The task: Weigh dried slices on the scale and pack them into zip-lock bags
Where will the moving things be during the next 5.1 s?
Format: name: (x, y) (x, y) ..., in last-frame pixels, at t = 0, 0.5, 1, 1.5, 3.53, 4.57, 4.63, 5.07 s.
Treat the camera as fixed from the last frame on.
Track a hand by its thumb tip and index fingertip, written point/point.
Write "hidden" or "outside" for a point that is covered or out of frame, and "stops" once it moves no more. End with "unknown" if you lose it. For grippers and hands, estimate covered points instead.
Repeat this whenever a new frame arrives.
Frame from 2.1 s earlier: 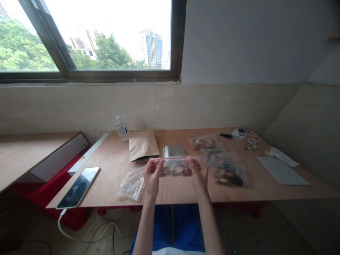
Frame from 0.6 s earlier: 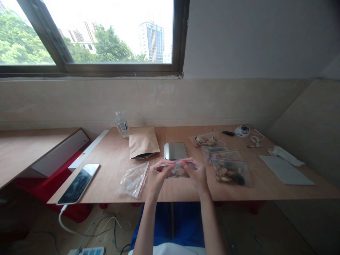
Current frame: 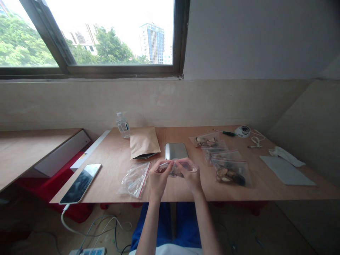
zip-lock bag of dried slices: (176, 169) (175, 168) (181, 169) (206, 150) stops
left hand: (172, 163)/(172, 163) (163, 159)/(168, 164) unknown
right hand: (177, 162)/(176, 163) (183, 159)/(179, 162) (201, 155)/(193, 162) (218, 138)/(214, 143) (148, 152)/(146, 153) (171, 144)/(169, 145) (170, 145)/(169, 145) (178, 146)/(175, 143)

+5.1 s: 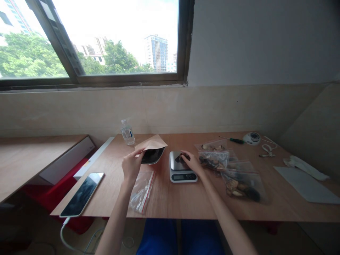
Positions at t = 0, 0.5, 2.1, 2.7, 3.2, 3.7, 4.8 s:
brown kraft paper pouch: (151, 149) (152, 149) (155, 156) (154, 152) stops
dark dried slices: hidden hidden hidden (159, 167) (176, 164) stops
left hand: (144, 151)/(143, 149) (145, 152)/(144, 150) (153, 167)/(154, 162) (151, 160)/(151, 156) (145, 159)/(145, 156) (147, 160)/(147, 156) (148, 159)/(149, 156)
right hand: (183, 155)/(181, 151) (188, 159)/(185, 154) (146, 165)/(145, 160) (164, 168)/(159, 166) (176, 163)/(173, 158) (186, 160)/(182, 158) (181, 154)/(180, 152)

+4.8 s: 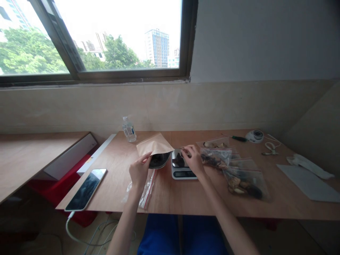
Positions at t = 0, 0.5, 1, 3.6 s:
right hand: (183, 151)/(182, 149) (163, 157)/(159, 157) (162, 162)/(157, 161) (145, 154)/(146, 151)

